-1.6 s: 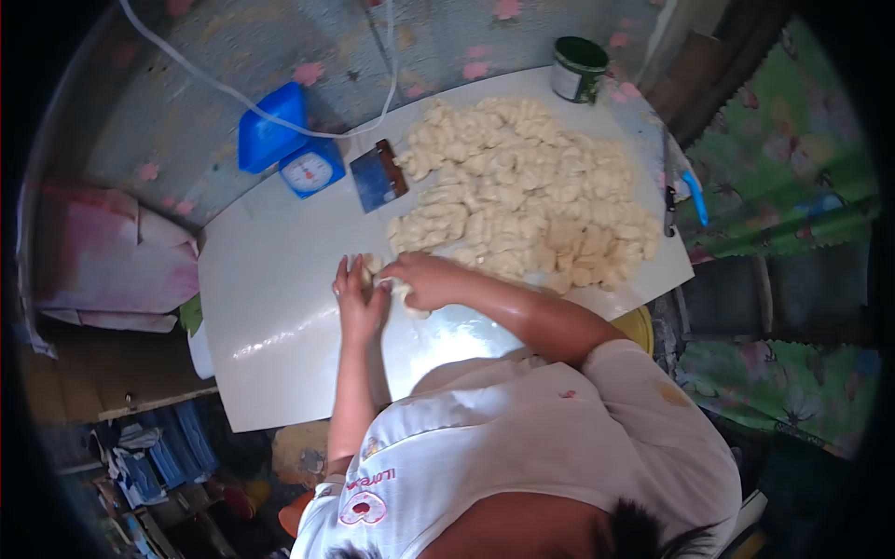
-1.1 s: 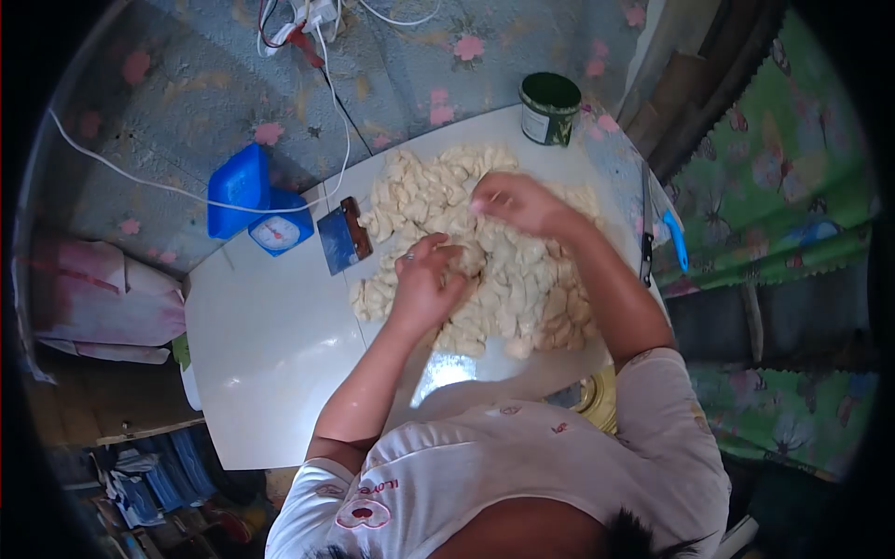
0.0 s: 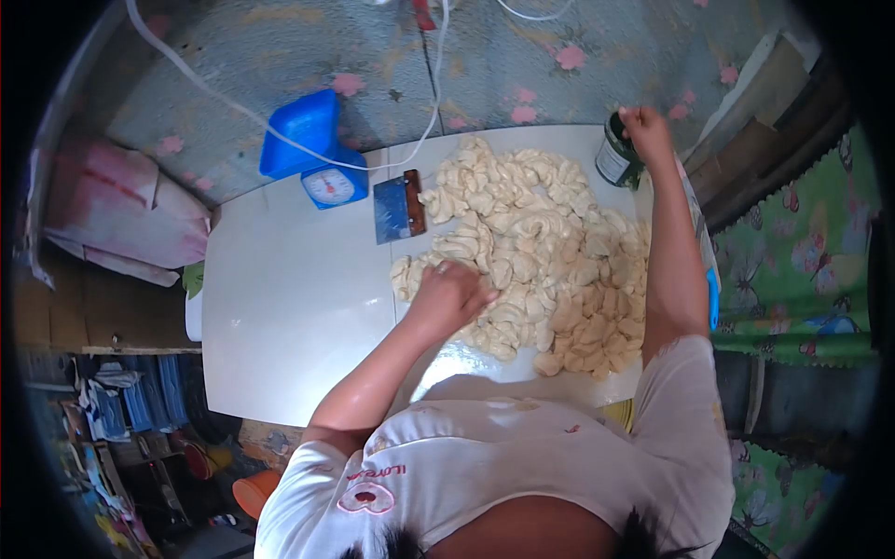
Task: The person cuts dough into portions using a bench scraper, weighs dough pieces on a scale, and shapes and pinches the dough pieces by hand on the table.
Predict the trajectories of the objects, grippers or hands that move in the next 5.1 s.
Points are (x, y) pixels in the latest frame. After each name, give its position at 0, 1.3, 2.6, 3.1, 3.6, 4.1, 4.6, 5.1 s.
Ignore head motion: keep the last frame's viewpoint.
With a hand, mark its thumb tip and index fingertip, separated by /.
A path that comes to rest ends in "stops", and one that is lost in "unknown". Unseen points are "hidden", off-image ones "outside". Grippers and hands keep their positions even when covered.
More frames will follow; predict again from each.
left hand: (488, 299)/(472, 290) (402, 384)/(389, 315) (289, 201)/(294, 194) (317, 202)/(313, 192) (300, 274)/(325, 252) (327, 302)/(317, 254) (311, 292)/(335, 278) (379, 341)/(388, 318)
right hand: (621, 111)/(624, 120) (395, 270)/(368, 245) (344, 189)/(355, 174) (347, 197)/(357, 173) (305, 248)/(313, 229) (320, 281)/(316, 264) (334, 359)/(310, 328) (406, 373)/(412, 343)

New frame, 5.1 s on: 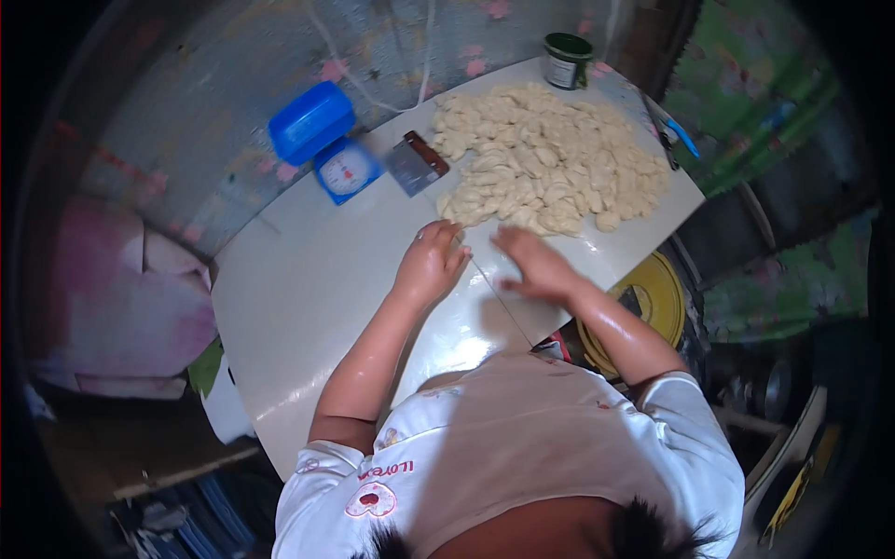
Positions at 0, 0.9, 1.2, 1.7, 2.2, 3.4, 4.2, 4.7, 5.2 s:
small dough piece: hidden hidden hidden hidden hidden (405, 243) (305, 133) (312, 130) (312, 130)
left hand: (466, 258)/(464, 233) (304, 367)/(275, 358) (277, 420)/(254, 423) (303, 441)/(279, 439) (439, 294)/(436, 269) (340, 292)/(376, 270) (406, 313)/(402, 303) (436, 294)/(427, 268) (425, 289)/(420, 277)
right hand: (501, 286)/(494, 252) (291, 269)/(292, 229) (323, 384)/(295, 375) (289, 420)/(268, 410) (470, 342)/(448, 313) (389, 252)/(386, 237) (306, 125)/(299, 119) (330, 176)/(321, 164) (435, 288)/(424, 270)

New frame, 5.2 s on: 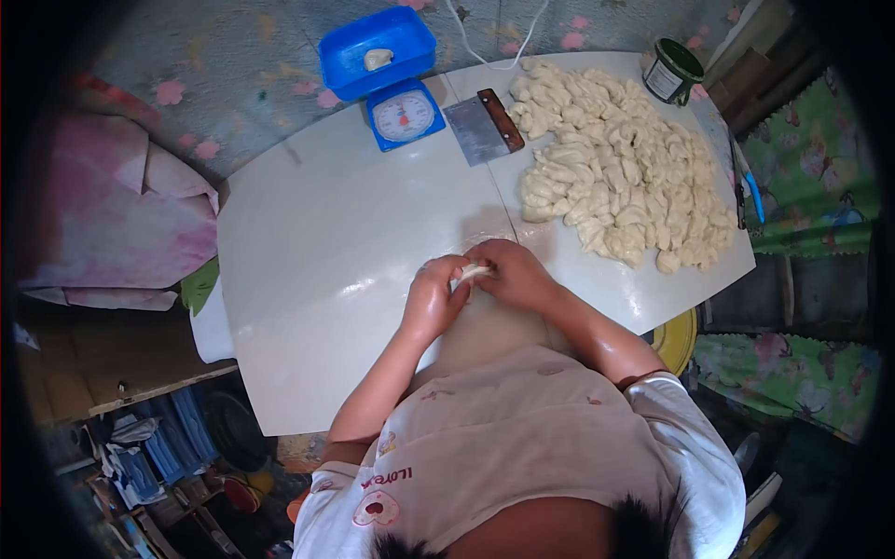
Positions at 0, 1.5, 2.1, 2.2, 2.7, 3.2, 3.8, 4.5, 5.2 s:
small dough piece: (378, 59) (378, 59) (374, 63) (373, 65) (360, 94) (374, 279) stops
small dough piece: (471, 273) (418, 290) (417, 291) (417, 290) (417, 289) (414, 302) (421, 301) (483, 348) (483, 348)
small dough piece: hidden hidden hidden hidden hidden hidden (571, 150) (549, 207) (531, 249)
left hand: (466, 281)/(464, 266) (407, 278)/(422, 273) (406, 278)/(422, 271) (406, 278)/(422, 271) (408, 278)/(423, 269) (407, 283)/(419, 288) (418, 284)/(425, 272) (495, 332)/(498, 301) (456, 306)/(458, 295)
right hand: (479, 284)/(471, 259) (362, 35)/(373, 36) (385, 69)/(366, 61) (387, 71)/(362, 64) (359, 84)/(340, 72) (380, 226)/(370, 213) (579, 154)/(572, 142) (560, 204)/(550, 188) (532, 265)/(518, 238)

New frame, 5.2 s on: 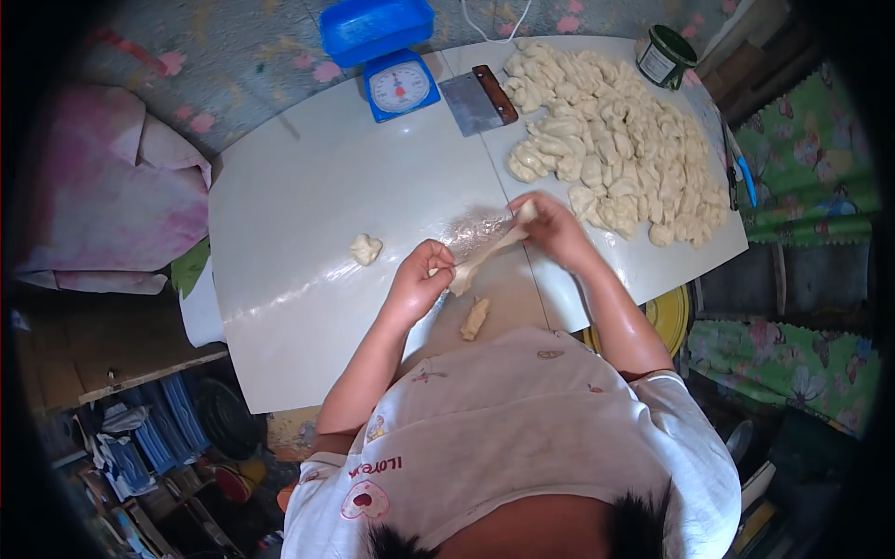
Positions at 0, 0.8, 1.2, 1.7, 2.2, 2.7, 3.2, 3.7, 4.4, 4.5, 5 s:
small dough piece: (524, 214) (545, 109) (364, 7) (364, 23) (364, 23) (364, 23) (364, 23) (373, 57) (385, 99) (398, 122) (415, 165)
small dough scrap: hidden hidden (420, 262) (404, 228) (399, 237) (392, 249) (392, 258) (386, 257) (371, 268) (357, 274) (369, 296)
left hand: (449, 271)/(450, 260) (448, 262)/(444, 243) (429, 268)/(435, 237) (404, 240)/(381, 203) (399, 233)/(388, 214) (385, 240)/(387, 235) (381, 240)/(388, 248) (378, 239)/(384, 249) (358, 252)/(365, 261) (340, 257)/(349, 264) (349, 277)/(360, 286)
right hand: (525, 231)/(511, 204) (545, 104)/(529, 96) (364, 8)/(355, 0) (343, 122)/(318, 105) (412, 217)/(402, 218) (358, 13)/(352, 14) (356, 36)/(364, 25) (346, 59)/(349, 48) (395, 100)/(373, 87) (401, 119)/(388, 107) (411, 154)/(401, 151)

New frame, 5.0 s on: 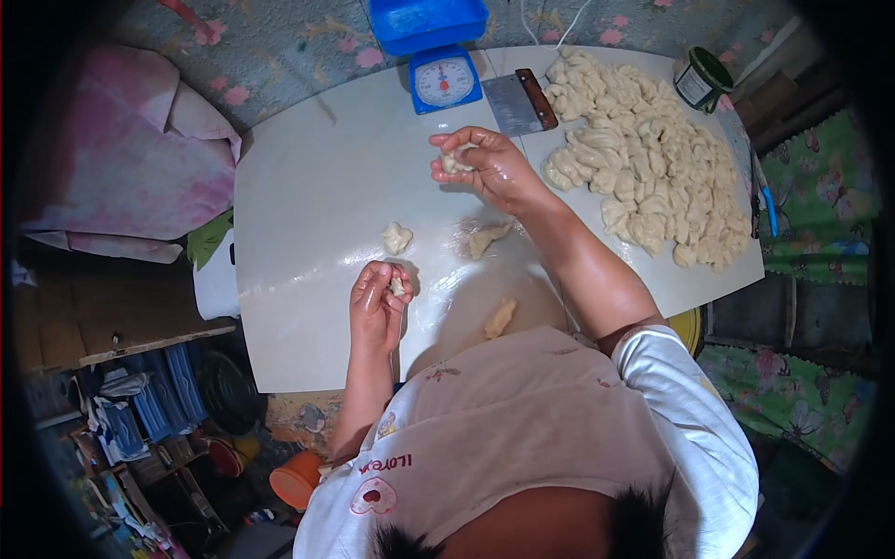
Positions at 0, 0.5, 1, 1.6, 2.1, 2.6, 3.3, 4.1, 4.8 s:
small dough piece: (499, 319) (499, 319) (494, 323) (440, 228) (420, 21) (432, 24) (432, 24) (390, 90) outside
small dough piece: (456, 161) (473, 141) (430, 191) stops
small dough scrap: (399, 286) (416, 289) (421, 280) (421, 228) hidden hidden hidden hidden hidden
left hand: (381, 265)/(390, 276) (401, 272)/(409, 280) (415, 286)/(416, 263) (435, 245)/(414, 210) (455, 268)/(454, 249) (459, 268)/(459, 251) (454, 270)/(454, 255) (409, 165)/(378, 126) (360, 172)/(358, 158)
right hand: (456, 150)/(446, 146) (458, 140)/(449, 134) (501, 319)/(486, 308) (436, 229)/(426, 212) (428, 8)/outside (417, 4)/outside (421, 16)/(406, 5) (392, 64)/(388, 42) outside

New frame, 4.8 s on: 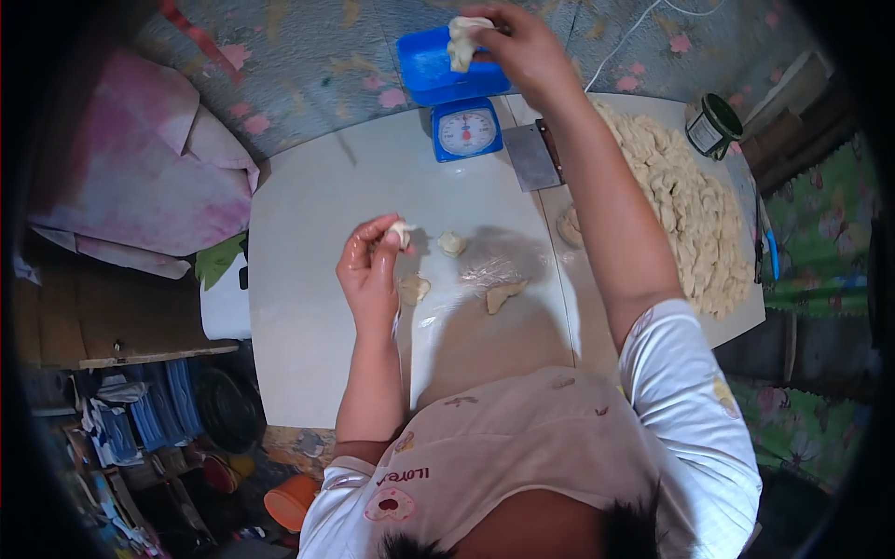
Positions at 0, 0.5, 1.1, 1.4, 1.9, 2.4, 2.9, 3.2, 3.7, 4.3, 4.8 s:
small dough piece: (464, 41) (441, 69) (441, 69) (437, 72) (398, 237) stops
tapered dough strip: (501, 295) (501, 295) (501, 295) (501, 295) (501, 295) (481, 118) (450, 68) (449, 71) (449, 71) (430, 186) (509, 325)
small dough scrap: (400, 233) (425, 313) (426, 318) (424, 317) (419, 321) (446, 298) (451, 305) (458, 307) (450, 301) (428, 229) (493, 323)
left hand: (389, 233)/(387, 217) (417, 289)/(421, 301) (420, 294)/(423, 302) (419, 293)/(422, 301) (413, 298)/(416, 304) (444, 310)/(446, 280) (448, 305)/(446, 297) (455, 300)/(454, 294) (452, 303)/(447, 292) (432, 237)/(416, 223) (494, 331)/(499, 309)
right hand: (475, 32)/(468, 14) (444, 41)/(435, 36) (438, 44)/(431, 36) (436, 76)/(425, 66) (432, 235)/(414, 218) (486, 116)/(473, 97) (446, 61)/(439, 40) (455, 48)/(440, 32) (444, 61)/(435, 42) (441, 186)/(422, 159) (509, 323)/(505, 312)

